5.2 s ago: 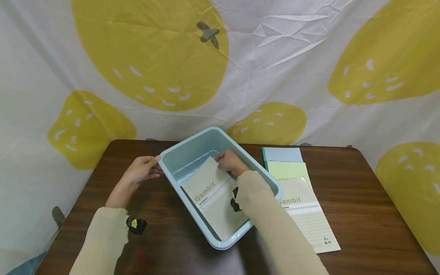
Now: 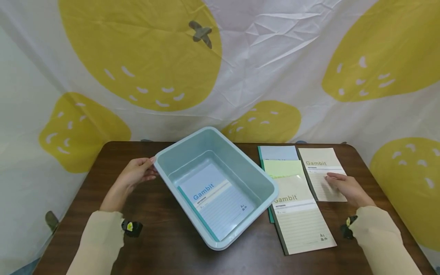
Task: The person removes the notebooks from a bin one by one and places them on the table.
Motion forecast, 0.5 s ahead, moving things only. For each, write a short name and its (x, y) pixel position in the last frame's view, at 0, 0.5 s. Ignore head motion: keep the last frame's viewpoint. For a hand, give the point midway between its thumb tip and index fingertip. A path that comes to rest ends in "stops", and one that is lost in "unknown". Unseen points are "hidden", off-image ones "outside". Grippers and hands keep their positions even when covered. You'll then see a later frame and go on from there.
right hand: (323, 173) (320, 157)

